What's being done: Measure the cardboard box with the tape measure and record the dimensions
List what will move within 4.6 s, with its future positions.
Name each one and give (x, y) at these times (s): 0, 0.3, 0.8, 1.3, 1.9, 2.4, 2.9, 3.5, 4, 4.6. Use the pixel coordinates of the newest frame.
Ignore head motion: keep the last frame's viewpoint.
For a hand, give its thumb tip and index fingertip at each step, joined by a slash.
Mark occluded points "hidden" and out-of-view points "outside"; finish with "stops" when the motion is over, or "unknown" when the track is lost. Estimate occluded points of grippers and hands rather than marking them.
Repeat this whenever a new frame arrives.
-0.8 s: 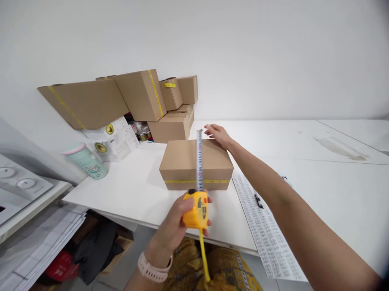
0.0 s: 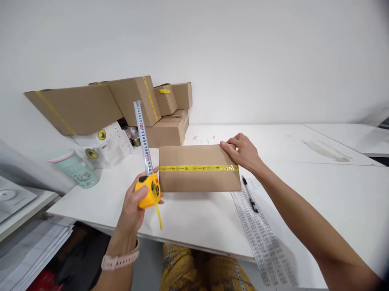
cardboard box with yellow tape: (199, 168) (197, 161) (197, 159) (197, 161) (185, 171) stops
yellow tape measure: (149, 191) (193, 233) (207, 243) (216, 240) (218, 289) outside (220, 243) (202, 217) stops
black and clear pen: (250, 195) (250, 195) (250, 195) (250, 195) (250, 195) (250, 195) (253, 192) (303, 170) (287, 183) (283, 180)
left hand: (149, 189)/(151, 178) (196, 233)/(199, 209) (212, 243)/(214, 222) (226, 247)/(220, 227) outside/(221, 261) outside/(215, 247) (224, 252)/(225, 226) (267, 267)/(270, 243) (281, 256)/(270, 233) (274, 216)/(262, 198)
right hand: (221, 143)/(223, 149) (217, 137)/(213, 142) (218, 140)/(203, 138) (214, 139)/(204, 137) (235, 179)/(225, 171) (263, 213)/(257, 205) (253, 189)/(258, 191) (292, 169)/(294, 167) (262, 177)/(264, 183) (256, 182)/(263, 186)

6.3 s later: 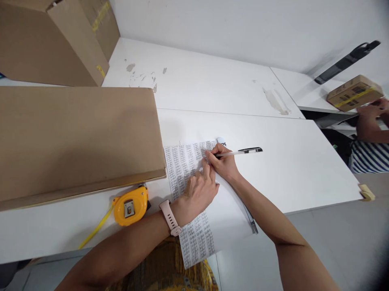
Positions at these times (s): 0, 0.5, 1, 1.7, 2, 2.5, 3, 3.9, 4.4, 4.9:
right hand: (205, 151)/(213, 158) (207, 150)/(215, 157) (207, 151)/(215, 157) (208, 151)/(215, 157) (209, 151)/(216, 157) (208, 150)/(216, 156) (208, 151)/(216, 156) (210, 150)/(217, 156) (209, 150)/(217, 156) (237, 137)/(231, 135)

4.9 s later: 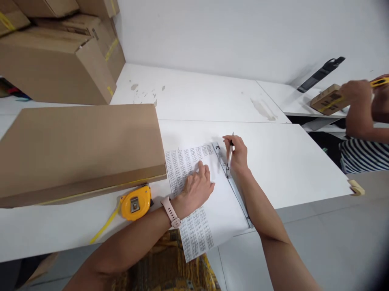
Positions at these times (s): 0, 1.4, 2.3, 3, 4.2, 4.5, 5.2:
yellow tape measure: (136, 204) (136, 204) (135, 228) outside outside (43, 277) (113, 258)
left hand: (212, 182)/(206, 165) (95, 251)/(93, 232) (138, 266)/(126, 209) unknown
right hand: (227, 141)/(223, 139) (238, 158)/(237, 149) (140, 266)/(146, 241) (152, 120)/(163, 132) (135, 121)/(146, 132) (100, 61)/(113, 87) (79, 110)/(105, 118)

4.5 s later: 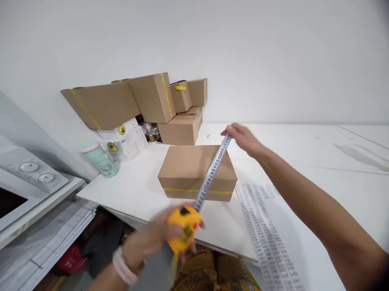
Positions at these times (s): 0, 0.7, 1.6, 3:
cardboard box with yellow tape: (198, 171) (198, 171) (208, 176) (203, 169)
yellow tape measure: (184, 226) (211, 243) (148, 195) (196, 274)
left hand: (185, 221)/(198, 203) (211, 222)/(224, 220) (150, 190)/(156, 179) (203, 286)/(209, 249)
right hand: (225, 128)/(224, 137) (199, 146)/(209, 151) (234, 152)/(235, 156) (227, 152)/(213, 146)

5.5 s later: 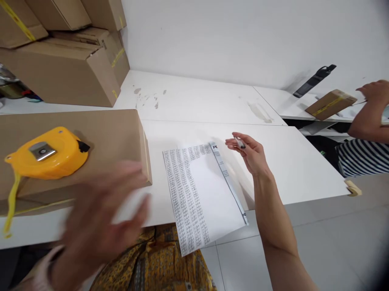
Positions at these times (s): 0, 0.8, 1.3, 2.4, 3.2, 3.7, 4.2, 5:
black and clear pen: (239, 143) (228, 146) (228, 142) stops
left hand: (146, 201)/(145, 173) (218, 192)/(211, 167) stops
right hand: (236, 142)/(232, 136) (204, 143)/(209, 146) (205, 145)/(213, 151) (206, 146)/(213, 151) stops

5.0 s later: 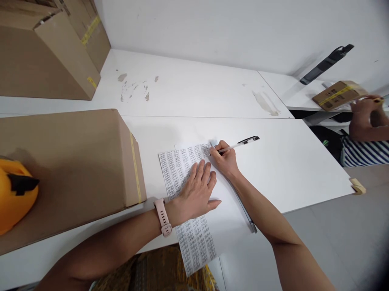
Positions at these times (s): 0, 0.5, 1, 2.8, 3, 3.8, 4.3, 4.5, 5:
cardboard box with yellow tape: (71, 172) (71, 172) (71, 172) (71, 172) (71, 172) (71, 172) (71, 172) (71, 172) (113, 165)
yellow tape measure: (15, 194) (15, 194) (15, 194) (8, 179) (24, 227) hidden outside outside outside
black and clear pen: (235, 145) (235, 145) (235, 145) hidden (238, 164) stops
left hand: (221, 201)/(213, 172) (221, 201)/(213, 172) (222, 201)/(213, 172) (20, 208)/outside outside/(15, 251) unknown
right hand: (211, 149)/(219, 155) (211, 149)/(218, 155) (211, 149)/(219, 155) (239, 149)/(232, 140) (225, 184)/(211, 170) (126, 131)/(151, 145) (95, 155)/(114, 146) (114, 148)/(120, 137) (141, 143)/(138, 129)

